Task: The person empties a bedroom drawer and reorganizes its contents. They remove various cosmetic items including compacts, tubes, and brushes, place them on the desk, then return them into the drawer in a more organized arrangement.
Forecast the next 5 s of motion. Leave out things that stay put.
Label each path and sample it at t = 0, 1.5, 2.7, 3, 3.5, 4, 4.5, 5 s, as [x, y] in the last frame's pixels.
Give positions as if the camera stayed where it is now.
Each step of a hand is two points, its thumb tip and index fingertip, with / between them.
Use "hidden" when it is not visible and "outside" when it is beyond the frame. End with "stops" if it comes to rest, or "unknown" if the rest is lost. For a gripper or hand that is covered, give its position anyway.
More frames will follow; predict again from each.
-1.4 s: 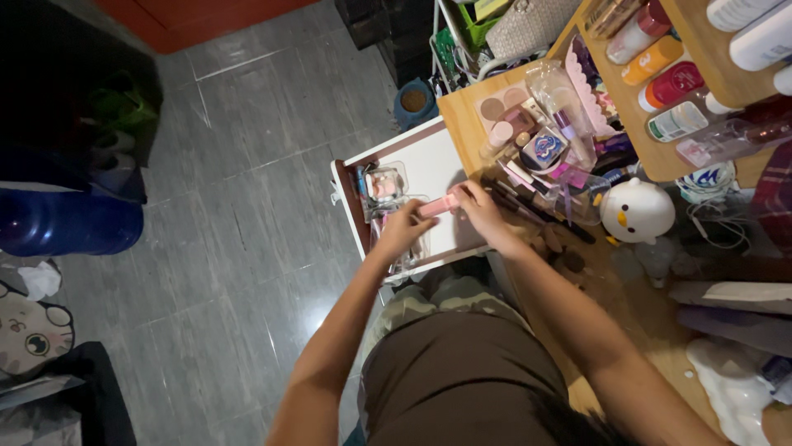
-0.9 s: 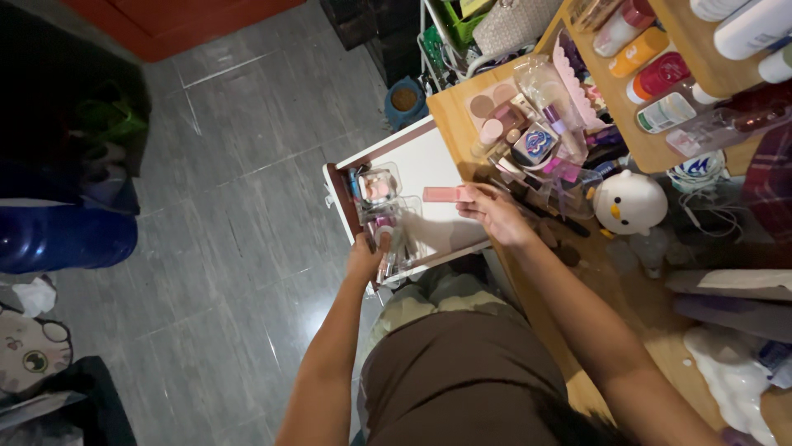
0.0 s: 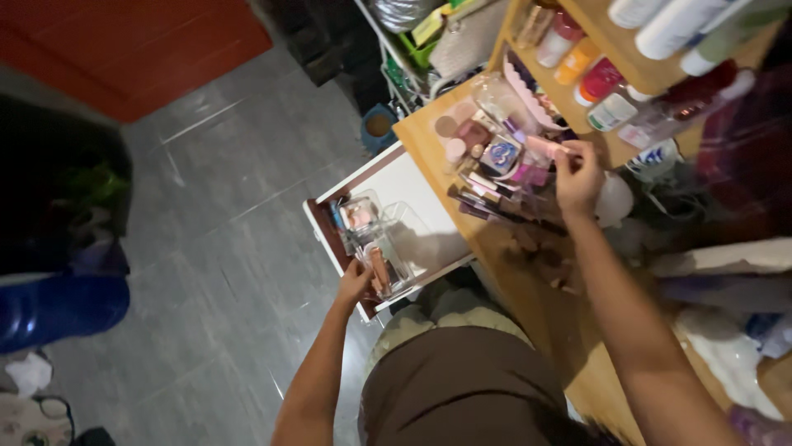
pink rectangular lip gloss: [549, 149] [541, 187] stops
clear plastic tray: [398, 245] [371, 240] [384, 253] [385, 253] [387, 252] [388, 250] [397, 245] [422, 238]
rose gold squeeze tube: [379, 269] [379, 245] [420, 187] [422, 187] [418, 188] [424, 182] [463, 169] [526, 144]
mint green squeeze tube: [391, 256] hidden [388, 241] [389, 241] [392, 242] [392, 240] [401, 235] [431, 228]
left hand: [373, 267]/[369, 269] [382, 261]/[370, 263] [374, 268]/[368, 270] [375, 267]/[369, 268] [375, 268]/[369, 267] [377, 268]/[369, 268] [386, 261]/[378, 258] [409, 251]/[401, 249]
right hand: [557, 149]/[567, 143] [389, 263]/[390, 243] [419, 212]/[411, 199] [421, 211]/[414, 199] [420, 216]/[429, 200] [437, 200]/[420, 199] [456, 190]/[462, 176] [542, 158]/[549, 147]

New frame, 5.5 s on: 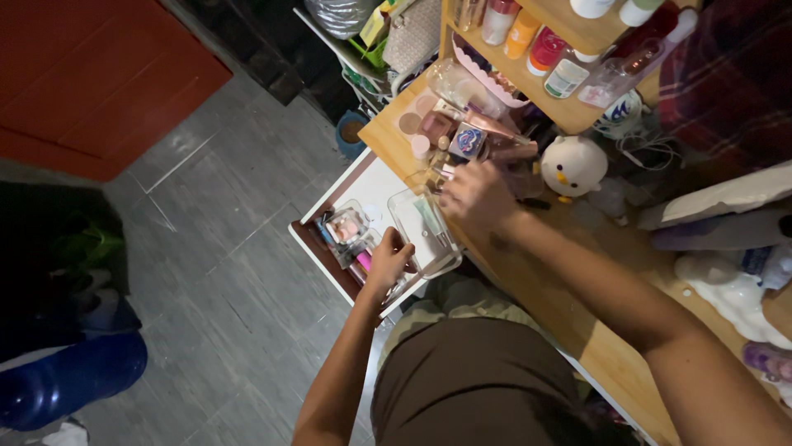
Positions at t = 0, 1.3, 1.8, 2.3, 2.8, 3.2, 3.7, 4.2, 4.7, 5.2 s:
clear plastic tray: [423, 232] [371, 268] [379, 260] [384, 263] [383, 259] [392, 249] [417, 234] [425, 239] [360, 243] [396, 237]
mint green squeeze tube: [429, 221] [346, 226] [361, 209] [375, 177] [392, 162] [425, 140] [501, 118] [499, 130] stops
left hand: [411, 247]/[402, 246] [360, 287]/[352, 293] [368, 284]/[360, 286] [374, 283]/[366, 285] [374, 279]/[366, 283] [381, 269]/[374, 267] [409, 251]/[401, 252] [417, 254]/[405, 255] [348, 259]/[339, 266] [363, 240]/[354, 250]
right hand: [447, 199]/[450, 194] [365, 246]/[365, 235] [376, 230]/[378, 216] [389, 204]/[389, 206] [409, 178]/[407, 200] [442, 161]/[435, 160] [521, 129]/[532, 125] [448, 195]/[445, 193] [382, 259]/[365, 256] [418, 214]/[394, 222]

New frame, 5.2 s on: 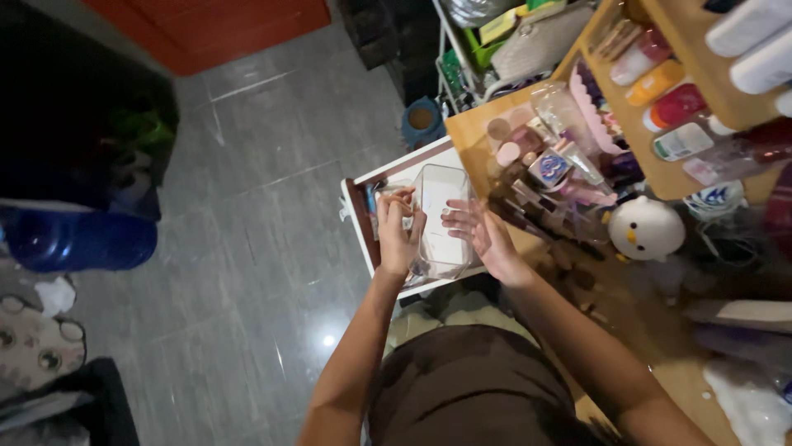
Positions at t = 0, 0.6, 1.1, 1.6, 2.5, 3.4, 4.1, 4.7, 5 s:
clear plastic tray: [443, 221] [464, 235] [564, 230] [562, 248] hidden [594, 230] stops
clear tray with cosmetics: [402, 245] [402, 245] [402, 245] [402, 245] [402, 245] [402, 245] [395, 247] [401, 251] [415, 235]
round peach powder puff: [399, 264] [399, 264] [399, 264] [399, 264] [399, 264] [399, 264] [399, 264] [403, 270] [416, 256]
metallic pink mascara tube: hidden hidden hidden [383, 248] [383, 248] [383, 248] [383, 248] [389, 247] [401, 231]
mauve lip gloss with black cap: hidden hidden [410, 248] [410, 248] [410, 248] [410, 248] [412, 251] [414, 255] [429, 242]
left hand: [420, 209]/[409, 214] [460, 220]/[447, 218] [569, 240]/[556, 231] [583, 241]/[581, 227] [459, 250]/[453, 246] [386, 273]/[365, 261] [396, 272]/[388, 268] [388, 253]/[379, 249] [410, 238]/[401, 226]
right hand: [479, 206]/[452, 205] [499, 247]/[519, 214] [597, 279]/[594, 267] [602, 291]/[626, 285] [479, 226]/[477, 212] [423, 242]/[425, 231] [402, 267]/[403, 249] [422, 269]/[420, 245] [438, 256]/[438, 235]

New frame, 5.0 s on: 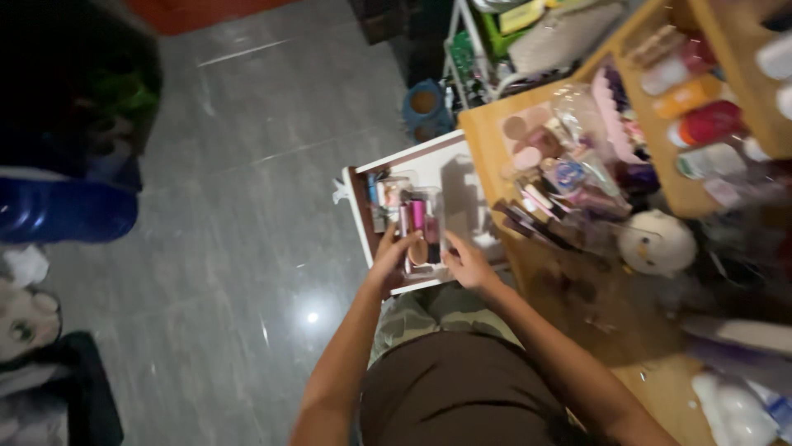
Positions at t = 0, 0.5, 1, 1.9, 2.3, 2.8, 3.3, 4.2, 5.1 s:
clear plastic tray: [600, 235] [600, 235] [600, 235] [607, 243] [617, 313] [658, 400] [655, 413] [701, 416] [701, 416]
clear tray with cosmetics: [420, 230] [437, 227] [443, 229] [450, 224] [456, 221] [458, 220] [456, 226] [419, 233] [474, 243]
round peach powder puff: [418, 251] [436, 252] [468, 217] [558, 241] [575, 274] [631, 393] [632, 367] [452, 238] [535, 260]
metallic pink mascara tube: [405, 225] [422, 230] [425, 234] [434, 227] [439, 224] [441, 222] [437, 227] [401, 238] [459, 229]
mauve lip gloss with black cap: [433, 238] [449, 223] [454, 245] [461, 237] [467, 234] [469, 233] [466, 238] [432, 247] [483, 255]
left hand: [416, 235]/[406, 221] [427, 228]/[434, 227] [430, 225]/[432, 238] [446, 221]/[444, 228] [453, 218]/[450, 226] [457, 213]/[450, 223] [453, 219]/[448, 226] [408, 234]/[410, 241] [475, 236]/[470, 247]
right hand: [443, 254]/[444, 232] [440, 270]/[445, 245] [488, 224]/[482, 222] [566, 255]/[581, 251] [588, 290]/[597, 284] [641, 405]/[651, 410] [637, 379]/[653, 378] [465, 246]/[470, 243] [553, 276]/[564, 270]

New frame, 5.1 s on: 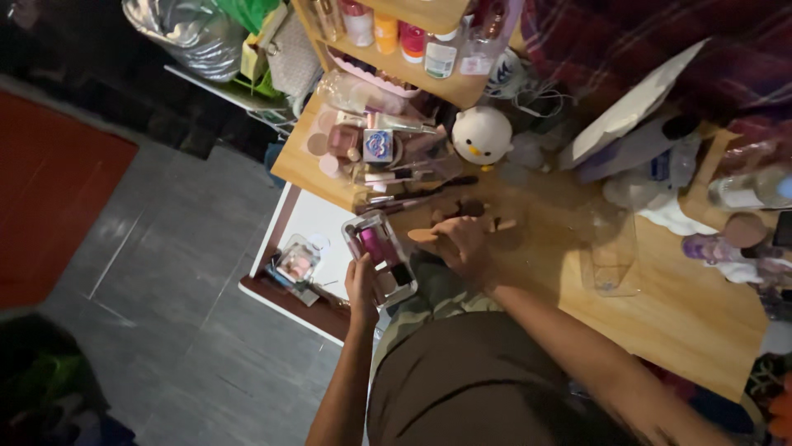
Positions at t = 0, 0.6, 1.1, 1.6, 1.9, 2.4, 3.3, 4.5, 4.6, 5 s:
clear tray with cosmetics: [380, 256] [379, 256] [373, 253] [342, 271] [308, 307] [305, 308] [322, 283] [321, 287] [322, 292] [325, 300]
round peach powder puff: [423, 234] [510, 190] [471, 212] stops
metallic pink mascara tube: [361, 256] [360, 257] [354, 257] [327, 291] [283, 343] [270, 332] [323, 174] [379, 141] stops
mauve lip gloss with black cap: [394, 260] [394, 258] [388, 257] hidden hidden hidden [340, 276] [330, 285] [330, 291] [337, 302]
small dark-capped cosmetic: hidden hidden hidden hidden hidden hidden [308, 267] [298, 272] [299, 277] [303, 287]
left hand: [365, 258]/[370, 268] [364, 257]/[370, 265] [359, 255]/[362, 266] [336, 280]/[334, 275] [292, 320]/[304, 307] [304, 317]/[308, 311] [305, 296]/[311, 285] [318, 298]/[312, 290] [316, 299]/[315, 296] [317, 311]/[311, 302]
right hand: [434, 241]/[434, 231] [518, 199]/[526, 192] [483, 207]/[485, 193] [342, 269]/[333, 264] [316, 331]/[307, 314] [315, 323]/[315, 310] [359, 180]/[363, 172] [331, 295]/[311, 272] [334, 302]/[313, 278] [332, 309]/[326, 295]

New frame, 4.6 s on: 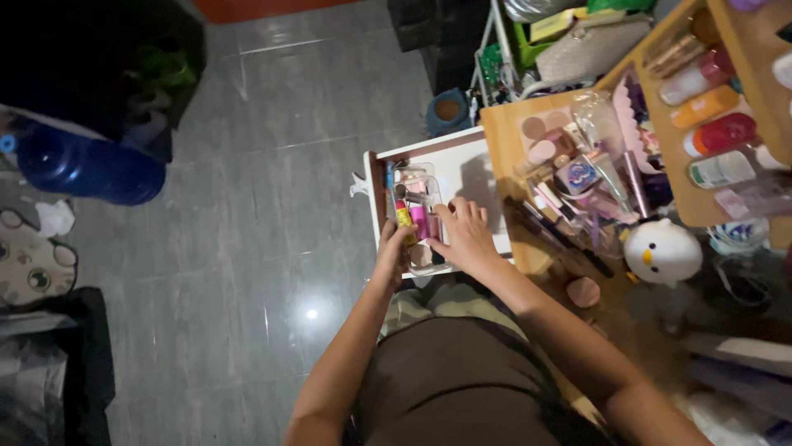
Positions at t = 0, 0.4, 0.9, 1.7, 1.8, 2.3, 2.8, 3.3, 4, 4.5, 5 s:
clear tray with cosmetics: [420, 225] [415, 233] [423, 222] [428, 219] [429, 218] [451, 215] [459, 216] [454, 231] [424, 233] [442, 233] [457, 235]
mauve lip gloss with black cap: [434, 233] [432, 246] [483, 175] [511, 195] [529, 197] [656, 194] [655, 181] [626, 175] stops
small dark-capped cosmetic: [417, 198] [411, 207] [422, 199] [428, 196] [429, 196] [453, 192] [463, 195] [457, 205] [480, 195] [438, 199] [454, 196]
left hand: [413, 226]/[410, 222] [404, 234]/[403, 223] [414, 223]/[411, 219] [418, 220]/[418, 213] [419, 219]/[418, 214] [438, 215]/[439, 207] [449, 215]/[448, 212] [439, 239]/[440, 224] [415, 242]/[414, 233] [433, 235]/[431, 221] [445, 239]/[437, 216]
right hand: [429, 243]/[436, 212] [424, 247]/[431, 233] [490, 204]/[491, 200] [511, 222]/[530, 211] [538, 217]/[545, 215] [651, 215]/[659, 220] [643, 190]/[667, 174] [461, 220]/[465, 202] [475, 204]/[478, 195] [434, 214]/[436, 198] [445, 203]/[454, 190]

